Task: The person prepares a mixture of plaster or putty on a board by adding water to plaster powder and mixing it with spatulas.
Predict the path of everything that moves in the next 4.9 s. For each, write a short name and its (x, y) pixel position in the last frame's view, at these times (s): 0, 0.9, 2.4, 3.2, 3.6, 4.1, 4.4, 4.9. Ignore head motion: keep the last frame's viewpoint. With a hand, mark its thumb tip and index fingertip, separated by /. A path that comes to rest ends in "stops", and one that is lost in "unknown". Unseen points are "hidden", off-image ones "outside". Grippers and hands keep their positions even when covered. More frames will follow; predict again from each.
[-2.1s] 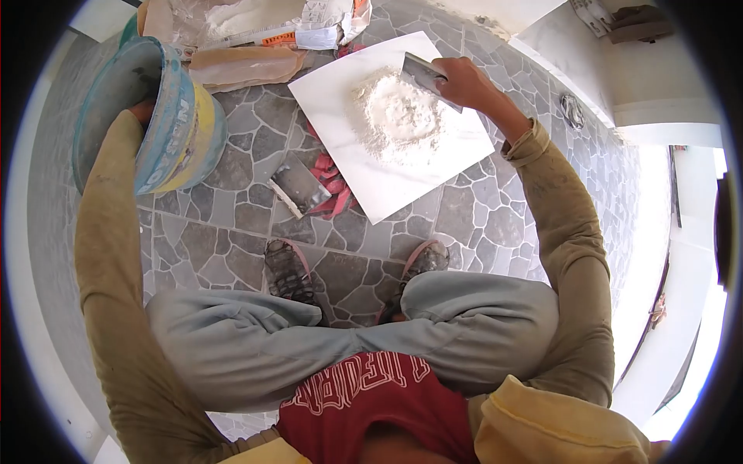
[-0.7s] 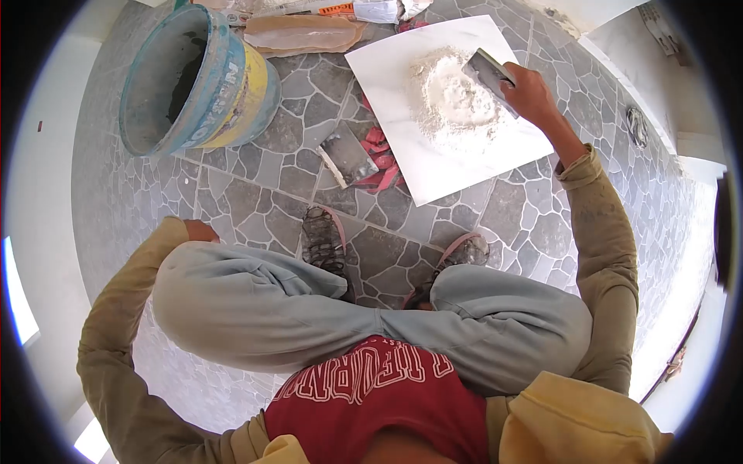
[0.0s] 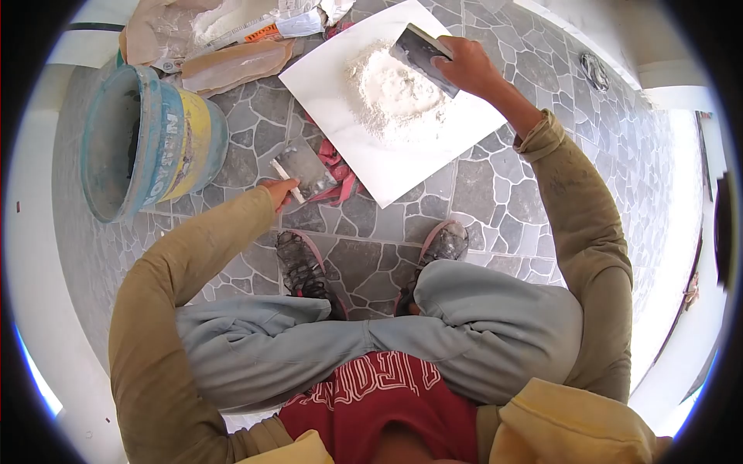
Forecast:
metal putty scraper: (424, 57) (439, 62) (420, 42) (412, 52) (417, 63) (427, 53) (414, 68) (409, 86)
plaster-stained metal putty scraper: (303, 172) hidden (391, 33) (354, 56) (374, 28) (373, 55) (358, 42) (375, 70)
left hand: (296, 179)/(290, 188) (423, 323)/(427, 309) (380, 17)/(377, 11) (343, 41)/(337, 35) (356, 20)/(362, 13) (356, 48)/(362, 37) (334, 41)/(340, 28) (355, 67)/(363, 62)
right hand: (437, 58)/(438, 49) (445, 61)/(450, 60) (423, 30)/(427, 33) (425, 68)/(430, 66) (426, 59)/(429, 65) (435, 58)/(442, 62) (438, 84)/(437, 77) (436, 99)/(433, 97)

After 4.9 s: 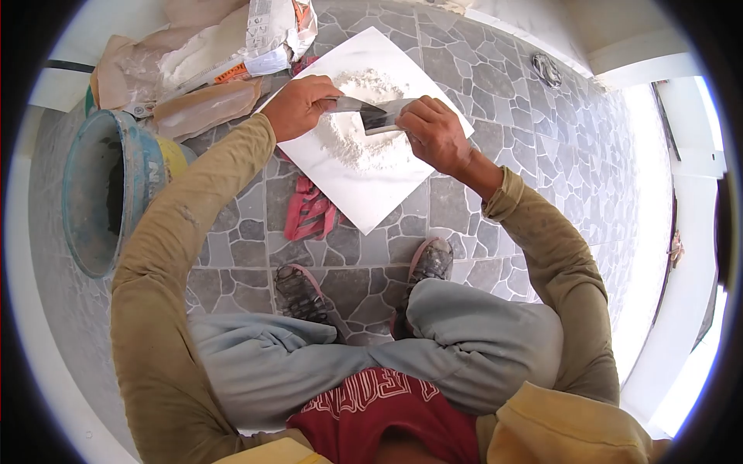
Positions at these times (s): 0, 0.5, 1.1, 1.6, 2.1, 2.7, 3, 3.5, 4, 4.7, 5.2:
metal putty scraper: (385, 117) (381, 118) (401, 61) (447, 99) (415, 76) (386, 66) (384, 70) (423, 79) (395, 54) (348, 63) (392, 53)
plaster-stained metal putty scraper: (352, 106) (359, 106) (340, 99) (134, 60) (151, 85) stops
left hand: (332, 104)/(339, 98) (338, 107)/(349, 101) (307, 99)/(326, 94) (124, 63)/(124, 62) (143, 77)/(137, 79) stops
right hand: (411, 127)/(408, 126) (411, 127)/(410, 126) (413, 79)/(419, 73) (453, 94)/(455, 91) (426, 74)/(426, 64) (390, 57)/(386, 48) (399, 70)/(393, 59) (431, 74)/(429, 67) (401, 48)/(399, 39) (355, 53)/(340, 46) (397, 47)/(392, 37)

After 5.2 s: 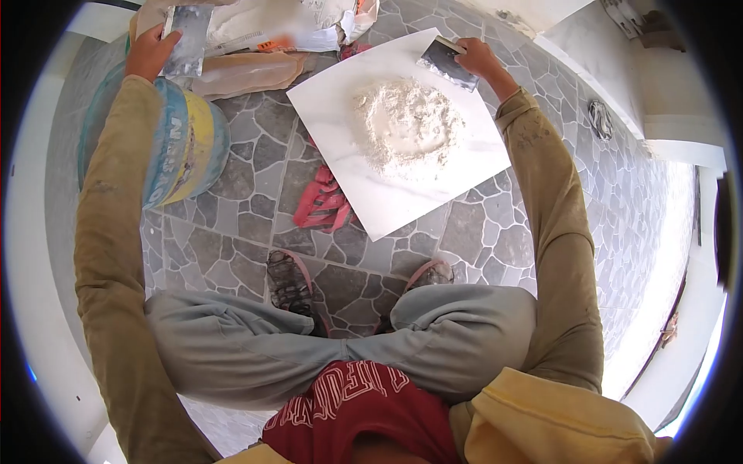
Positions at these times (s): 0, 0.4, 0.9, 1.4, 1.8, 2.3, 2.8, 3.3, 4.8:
metal putty scraper: (448, 63) (424, 69) (341, 66) (347, 87) (399, 82) (440, 84) (429, 74) (469, 81) (426, 119)
plaster-stained metal putty scraper: (186, 41) (186, 41) (187, 44) (187, 41) (203, 28) (396, 69) (416, 90) (383, 98) (388, 115)
left hand: (178, 30)/(171, 30) (178, 29)/(170, 30) (178, 32)/(172, 32) (180, 30)/(172, 31) (190, 30)/(180, 22) (378, 61)/(380, 55) (398, 78)/(400, 69) (376, 89)/(371, 88) (358, 104)/(379, 105)
right hand: (455, 57)/(452, 46) (437, 64)/(428, 53) (350, 51)/(337, 43) (357, 70)/(340, 66) (417, 75)/(408, 67) (447, 83)/(444, 77) (439, 76)/(440, 77) (482, 78)/(490, 71) (445, 130)/(443, 119)

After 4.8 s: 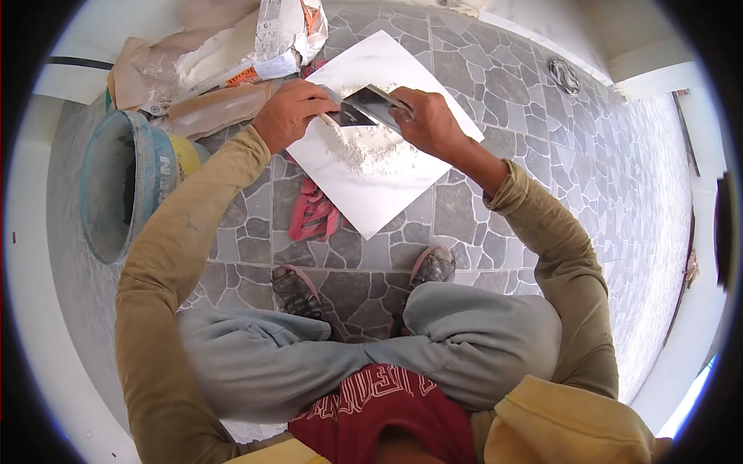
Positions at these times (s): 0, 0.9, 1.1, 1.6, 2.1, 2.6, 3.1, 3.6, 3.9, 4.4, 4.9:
metal putty scraper: (378, 107) (400, 101) (399, 102) (386, 103) (391, 106) (368, 107) (388, 85) (388, 116) (363, 111) (384, 102) (367, 131)
plaster-stained metal putty scraper: (345, 113) (309, 127) (312, 123) (299, 136) (319, 145) (333, 128) (339, 179) (344, 158) (344, 152) (319, 152) (332, 141)
left hand: (317, 110)/(335, 106) (302, 119)/(299, 119) (306, 116)/(306, 115) (293, 129)/(295, 128) (316, 140)/(312, 138) (330, 122)/(328, 122) (334, 177)/(334, 179) (336, 153)/(340, 154) (336, 150)/(337, 150) (313, 146)/(313, 141) (326, 133)/(324, 129)
right hand: (398, 112)/(394, 103) (413, 100)/(417, 89) (411, 100)/(415, 92) (396, 100)/(400, 96) (401, 101)/(406, 96) (372, 104)/(376, 97) (402, 77)/(404, 78) (398, 113)/(397, 102) (382, 113)/(375, 105) (400, 102)/(398, 97) (377, 124)/(377, 117)

